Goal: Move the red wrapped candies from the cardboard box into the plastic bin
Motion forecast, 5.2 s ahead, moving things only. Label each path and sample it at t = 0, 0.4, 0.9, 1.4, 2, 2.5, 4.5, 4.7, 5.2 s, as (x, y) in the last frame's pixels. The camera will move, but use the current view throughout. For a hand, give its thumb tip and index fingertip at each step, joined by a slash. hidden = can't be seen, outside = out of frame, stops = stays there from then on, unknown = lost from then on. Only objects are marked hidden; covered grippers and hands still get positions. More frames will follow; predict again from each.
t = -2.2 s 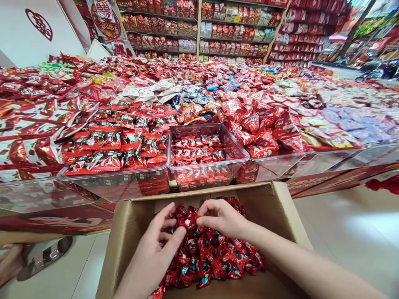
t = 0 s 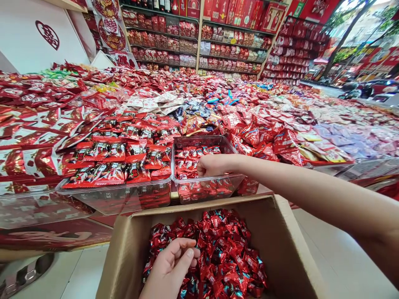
red wrapped candy: (195, 169) (181, 169) (179, 170) (181, 173) hidden hidden hidden hidden hidden
left hand: (194, 249)/(197, 246) (196, 247)/(198, 245) (199, 250)/(201, 247) (197, 253)/(202, 249) outside (178, 244)/(181, 231) unknown
right hand: (205, 181)/(202, 182) (190, 181)/(184, 175) (189, 188)/(184, 179) (187, 172)/(183, 170) (183, 234)/(180, 233) (178, 229)/(175, 229) (197, 185)/(196, 183) (195, 186)/(194, 185) (195, 186)/(189, 175)

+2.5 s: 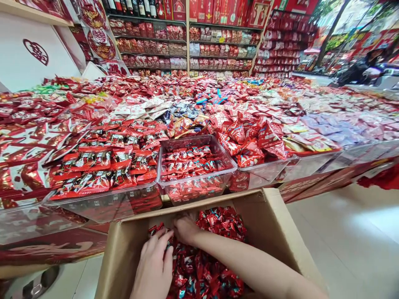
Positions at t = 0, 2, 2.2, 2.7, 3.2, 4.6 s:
right hand: (174, 232)/(172, 232) (186, 187)/(185, 185) (184, 188)/(184, 188) (184, 188)/(178, 178) (175, 184)/(175, 181) (174, 190)/(176, 189)

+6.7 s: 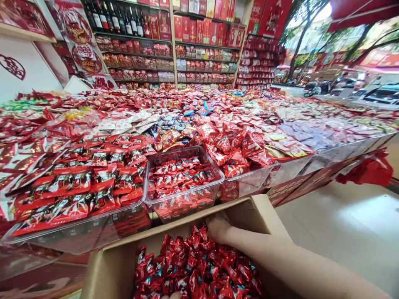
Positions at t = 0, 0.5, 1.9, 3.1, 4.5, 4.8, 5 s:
red wrapped candy: hidden (189, 267) (152, 204) (180, 184) hidden hidden hidden
right hand: (211, 230)/(205, 223) (198, 275)/(193, 258) (158, 207)/(172, 204) (185, 196)/(192, 196) (216, 259)/(219, 260) (203, 248)/(196, 237) (199, 249)/(193, 237)

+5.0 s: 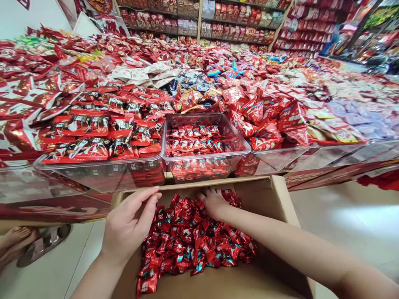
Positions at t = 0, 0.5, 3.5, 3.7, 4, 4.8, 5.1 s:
red wrapped candy: hidden hidden hidden (217, 221) (213, 219) (204, 219) (199, 223)
right hand: (202, 210)/(198, 199) (201, 219)/(199, 219) (222, 241)/(221, 238) (218, 221)/(216, 225) (216, 211)/(213, 217) (208, 221)/(210, 219) (212, 240)/(200, 228)

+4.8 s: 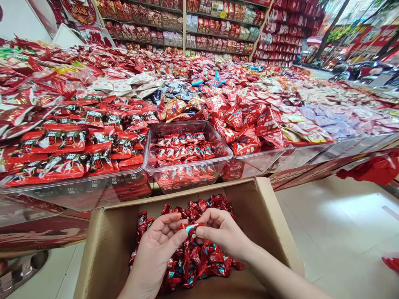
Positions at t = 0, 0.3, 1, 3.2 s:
red wrapped candy: (192, 229) (187, 235) (181, 153) hidden
left hand: (185, 228)/(179, 215) (183, 227)/(180, 217) (182, 231)/(185, 228) (186, 225)/(183, 220)
right hand: (196, 232)/(198, 228) (199, 251)/(187, 240) (190, 160)/(192, 159) (190, 219)/(196, 226)

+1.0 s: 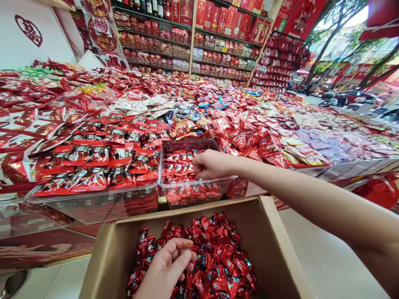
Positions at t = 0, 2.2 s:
left hand: (193, 250)/(194, 246) (197, 242)/(193, 237)
right hand: (201, 176)/(203, 175) (201, 236)/(205, 244)

